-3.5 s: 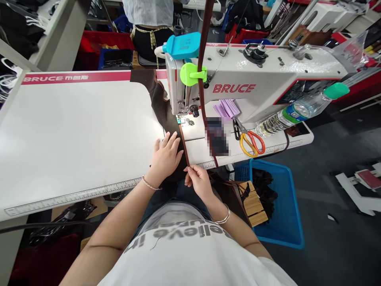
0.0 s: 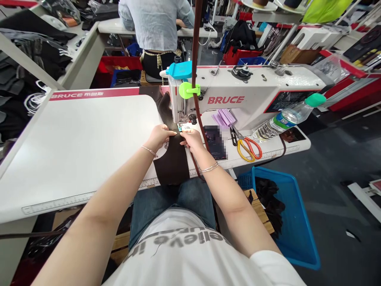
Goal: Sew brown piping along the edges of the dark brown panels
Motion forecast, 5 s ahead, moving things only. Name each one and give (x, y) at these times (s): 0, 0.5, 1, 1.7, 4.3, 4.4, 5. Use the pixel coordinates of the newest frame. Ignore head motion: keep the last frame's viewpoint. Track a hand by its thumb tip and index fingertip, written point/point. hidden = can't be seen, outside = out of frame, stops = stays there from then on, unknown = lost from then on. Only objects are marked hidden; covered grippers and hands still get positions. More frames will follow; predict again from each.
dark brown fabric panel: (173, 148) (173, 149) (173, 150) (173, 151) (172, 140) (172, 138) (171, 130)
right hand: (180, 133)/(182, 133) (180, 135)/(183, 131) (179, 135)/(183, 131) (180, 137)/(182, 132) (177, 145)/(174, 143) (177, 145)/(175, 143) (181, 154)/(177, 150)

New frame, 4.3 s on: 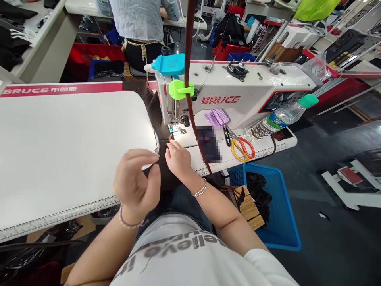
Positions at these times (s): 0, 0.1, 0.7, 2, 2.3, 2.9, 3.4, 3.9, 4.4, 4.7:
dark brown fabric panel: (163, 143) (163, 140) (161, 131) (162, 133) (162, 134) (163, 135) (164, 136) (164, 138) stops
brown piping strip: (171, 137) (172, 137) (173, 145) (178, 155) stops
right hand: (168, 149)/(166, 146) (168, 149)/(166, 146) (174, 159)/(169, 154) (182, 174)/(180, 180) stops

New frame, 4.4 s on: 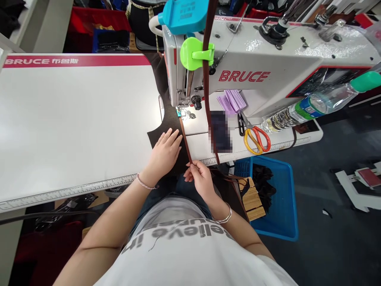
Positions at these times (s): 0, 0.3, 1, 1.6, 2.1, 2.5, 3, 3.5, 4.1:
left hand: (178, 147)/(182, 137) (181, 151)/(183, 140) (178, 153)/(184, 143) (180, 153)/(185, 146) (178, 153)/(184, 146) (182, 154)/(185, 145) (180, 152)/(184, 145) (176, 155)/(185, 147) (180, 157)/(185, 149)

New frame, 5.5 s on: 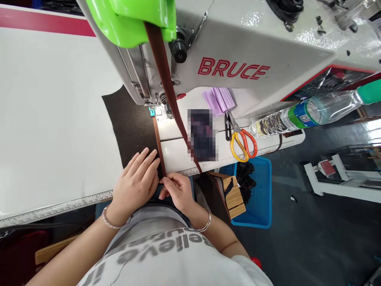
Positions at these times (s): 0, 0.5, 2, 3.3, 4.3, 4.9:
dark brown fabric panel: (135, 127) (135, 127) (129, 124) (130, 123) (130, 120) (129, 120)

